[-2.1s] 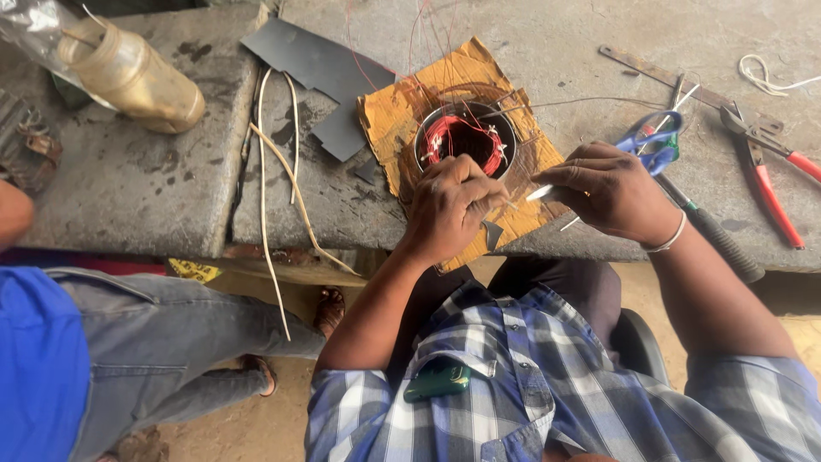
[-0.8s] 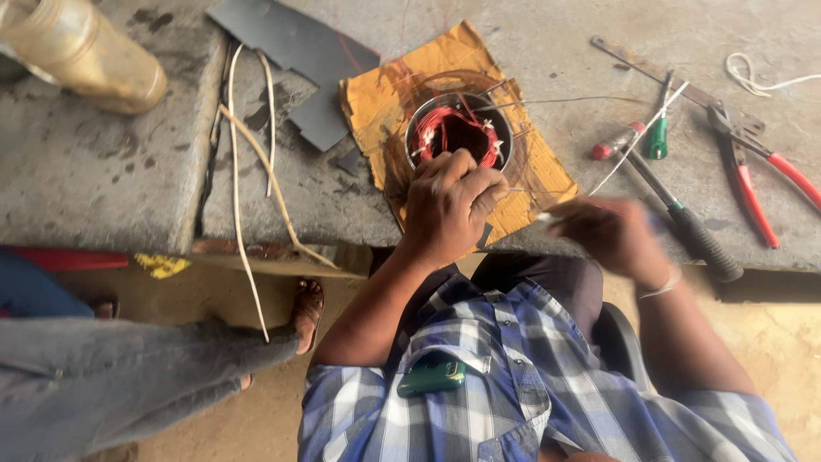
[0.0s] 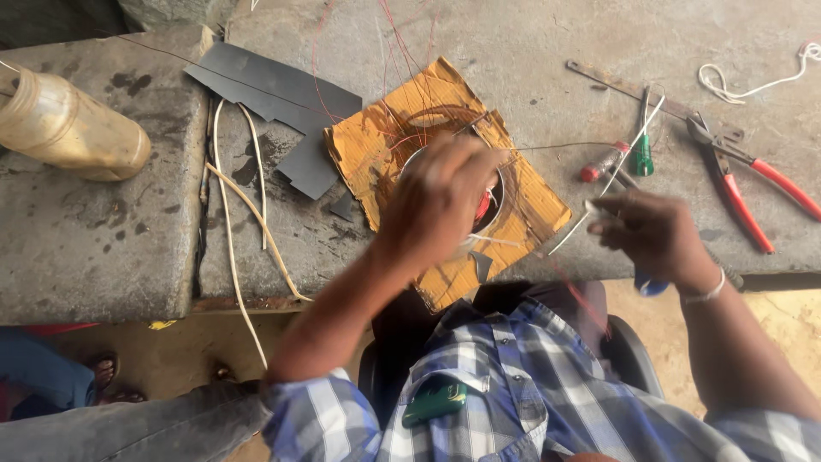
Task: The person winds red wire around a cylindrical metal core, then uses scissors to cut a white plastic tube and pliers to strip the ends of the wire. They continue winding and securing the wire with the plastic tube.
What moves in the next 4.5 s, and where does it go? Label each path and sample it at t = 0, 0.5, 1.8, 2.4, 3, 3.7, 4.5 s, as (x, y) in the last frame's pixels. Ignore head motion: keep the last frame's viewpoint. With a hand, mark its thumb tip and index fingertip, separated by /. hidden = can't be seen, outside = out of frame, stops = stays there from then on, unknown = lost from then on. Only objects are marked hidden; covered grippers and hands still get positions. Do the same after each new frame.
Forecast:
blue-handled scissors: (638, 263) (614, 118) (538, 160) (636, 99) (641, 102) (524, 162) (529, 217)
second lead wire with white sleeve: (558, 146) (524, 154) (524, 159) (528, 170) (529, 166) (523, 149) (526, 142)
left hand: (486, 177)/(499, 158) (512, 147)/(511, 145) (506, 152)/(509, 143) (504, 147)/(510, 149) (501, 150)/(511, 145) (513, 144)/(510, 138) (506, 147)/(506, 137)
right hand: (591, 232)/(589, 208) (530, 164)/(545, 144) (515, 176)/(534, 168) (535, 181)/(550, 162) (540, 183)/(551, 170) (534, 172)/(531, 154) (544, 158)/(533, 144)

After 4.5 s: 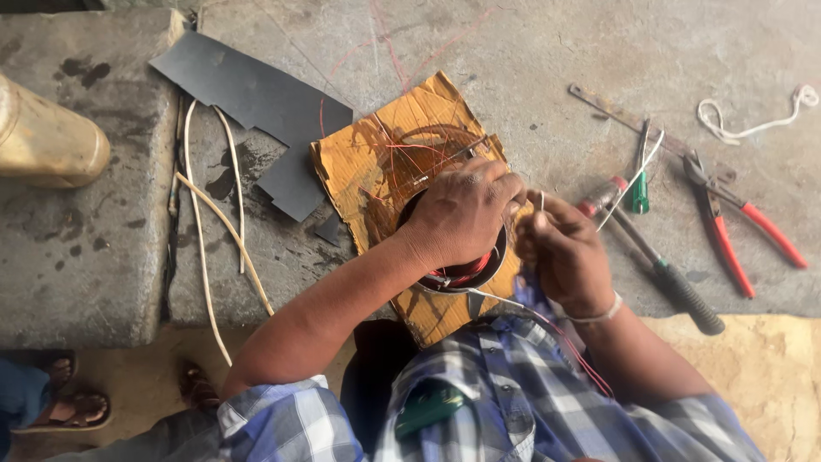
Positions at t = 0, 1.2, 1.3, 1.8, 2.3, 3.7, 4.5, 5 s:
blue-handled scissors: (529, 276) (617, 167) (622, 167) (654, 174) (557, 288) (657, 190) (691, 251) (558, 303)
second lead wire with white sleeve: (531, 196) (517, 213) (517, 214) (541, 224) (563, 211) (527, 223) (548, 222) (536, 218)
left hand: (512, 207)/(513, 196) (506, 207)/(522, 203) (507, 206)/(524, 202) (509, 207)/(522, 205) (521, 212)/(512, 202) (518, 224)/(511, 203) (525, 220)/(518, 211) (525, 217)/(515, 205)
right hand: (549, 217)/(537, 197) (540, 238)/(521, 224) (545, 237)/(525, 228) (554, 242)/(544, 235) (548, 232)/(556, 212) (535, 245)/(543, 232) (588, 243)/(583, 224) (547, 237)/(545, 216)

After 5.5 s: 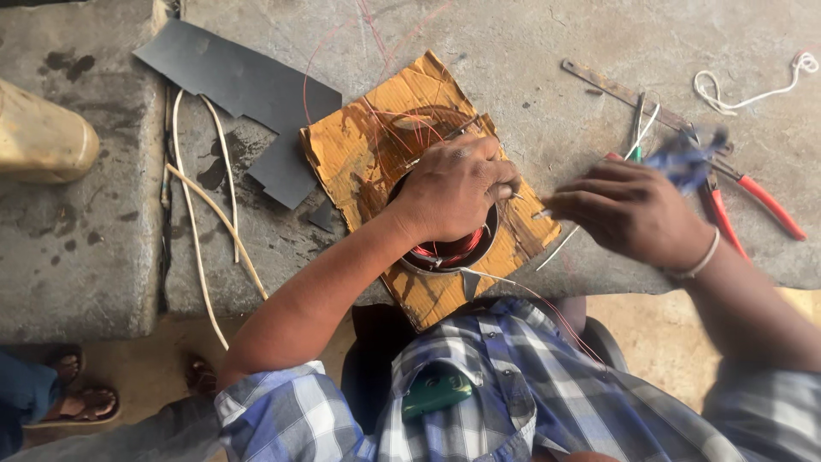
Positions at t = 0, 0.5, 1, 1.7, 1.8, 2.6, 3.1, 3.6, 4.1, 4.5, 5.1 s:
blue-handled scissors: (670, 163) (626, 118) (647, 122) (502, 264) (499, 262) (643, 196) (691, 166) (633, 164) (645, 170) (607, 172) (672, 187)
second lead wire with white sleeve: (529, 201) (503, 193) (513, 198) (539, 190) (541, 192) (522, 211) (526, 213) (519, 192) (530, 201) (517, 196) (531, 196)
right hand: (561, 218)/(550, 200) (542, 203)/(508, 204) (548, 209)/(525, 207) (516, 201)/(529, 186) (516, 193)/(528, 179) (521, 229)/(535, 213) (561, 227)/(556, 219) (536, 220)/(525, 193) (535, 216)/(533, 202) (532, 216)/(527, 207) (579, 222)/(583, 196)

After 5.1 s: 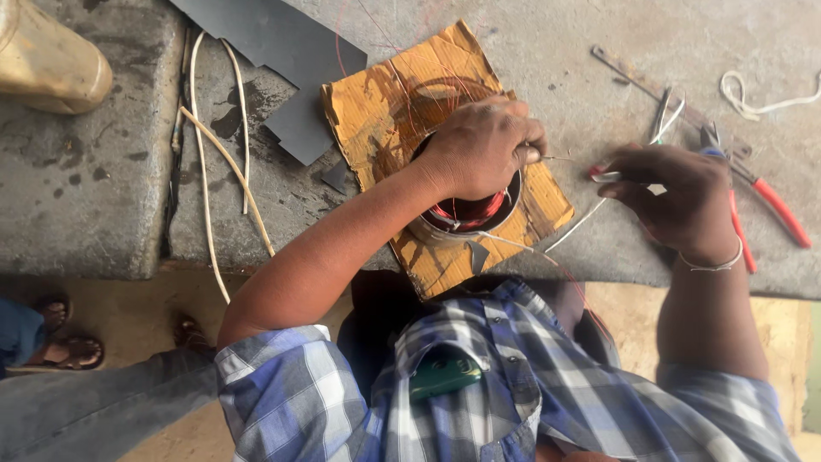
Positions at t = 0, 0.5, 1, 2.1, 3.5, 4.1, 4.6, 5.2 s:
blue-handled scissors: (706, 157) (560, 241) (635, 227) (764, 231) hidden (380, 288) (338, 301) (501, 298)
long white plastic tube: (204, 173) (204, 173) (204, 173) (204, 173) (205, 242) (275, 209) (296, 214) (263, 173)
red lead wire with white sleeve: (539, 253) (539, 253) (536, 265) (514, 253) stops
second lead wire with white sleeve: (559, 158) (559, 179) stops
left hand: (537, 155)/(530, 154) (517, 261)/(522, 247) (514, 260)/(513, 255) (495, 284)/(501, 281) (227, 323)/(225, 301) (269, 281)/(261, 263) (288, 296)/(254, 279) (310, 302)/(318, 286)
right hand: (604, 189)/(612, 163) (560, 252)/(558, 236) (550, 275)/(549, 258) (684, 192)/(691, 179) (646, 350)/(581, 304) (387, 326)/(371, 312) (342, 339)/(338, 328) (538, 330)/(522, 295)

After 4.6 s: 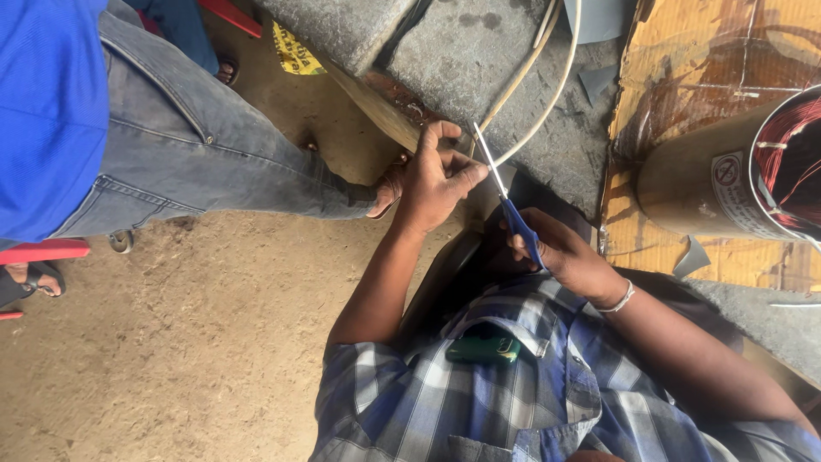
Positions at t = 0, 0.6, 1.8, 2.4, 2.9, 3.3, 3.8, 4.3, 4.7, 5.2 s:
blue-handled scissors: (507, 205) (658, 312) (737, 283) stops
long white plastic tube: (561, 87) outside stops
short white tube piece: hidden (506, 186) outside outside outside outside (813, 206) outside outside outside
red lead wire with white sleeve: (808, 239) (808, 239) outside outside outside outside outside outside outside outside
left hand: (483, 168)/(460, 132) (505, 187)/(519, 177) outside outside outside outside (803, 229)/(798, 207) outside outside outside
right hand: (516, 241)/(503, 229) (691, 368)/(696, 325) outside outside outside outside outside outside outside outside

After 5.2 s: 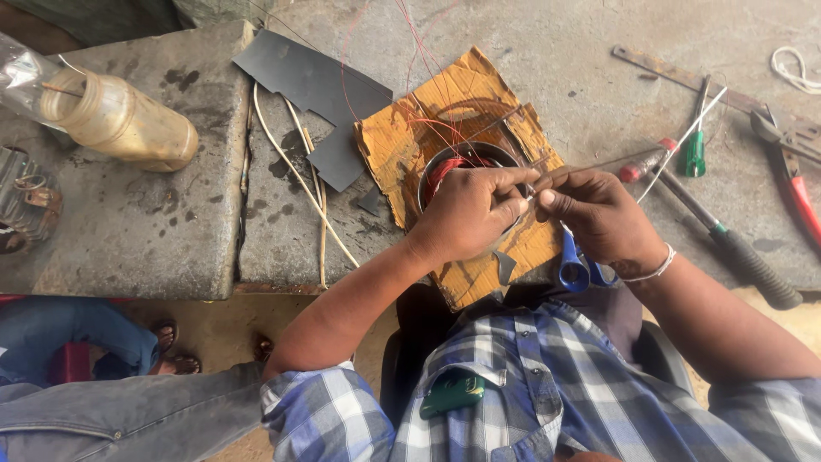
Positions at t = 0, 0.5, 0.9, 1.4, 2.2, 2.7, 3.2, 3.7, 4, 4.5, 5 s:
short white tube piece: (526, 193) (529, 193) (525, 188) (520, 182) (521, 182) (526, 180) (523, 175) (525, 180) (526, 180) stops
red lead wire with white sleeve: (531, 195) (534, 194) (531, 188) (540, 192) (535, 192) (549, 198) (535, 185) (536, 194) (549, 195) (538, 189) (555, 197)
second lead wire with white sleeve: (545, 187) (573, 170) (576, 165) (568, 175) (563, 174) (575, 166) (541, 181) (540, 194) (553, 195) (540, 190) (557, 197)
left hand: (525, 202)/(535, 172) (526, 198)/(533, 180) (527, 196)/(534, 175) (527, 197)/(529, 180) (527, 197)/(512, 155) stops
right hand: (545, 199)/(534, 197) (542, 202)/(533, 199) (540, 194)/(536, 197) (557, 200)/(560, 195) (546, 193)/(541, 197) (617, 129)/(634, 154) (554, 199)/(540, 185) (547, 199)/(542, 191) (550, 203)/(548, 199) (561, 194)/(544, 187) (567, 205)/(569, 209)

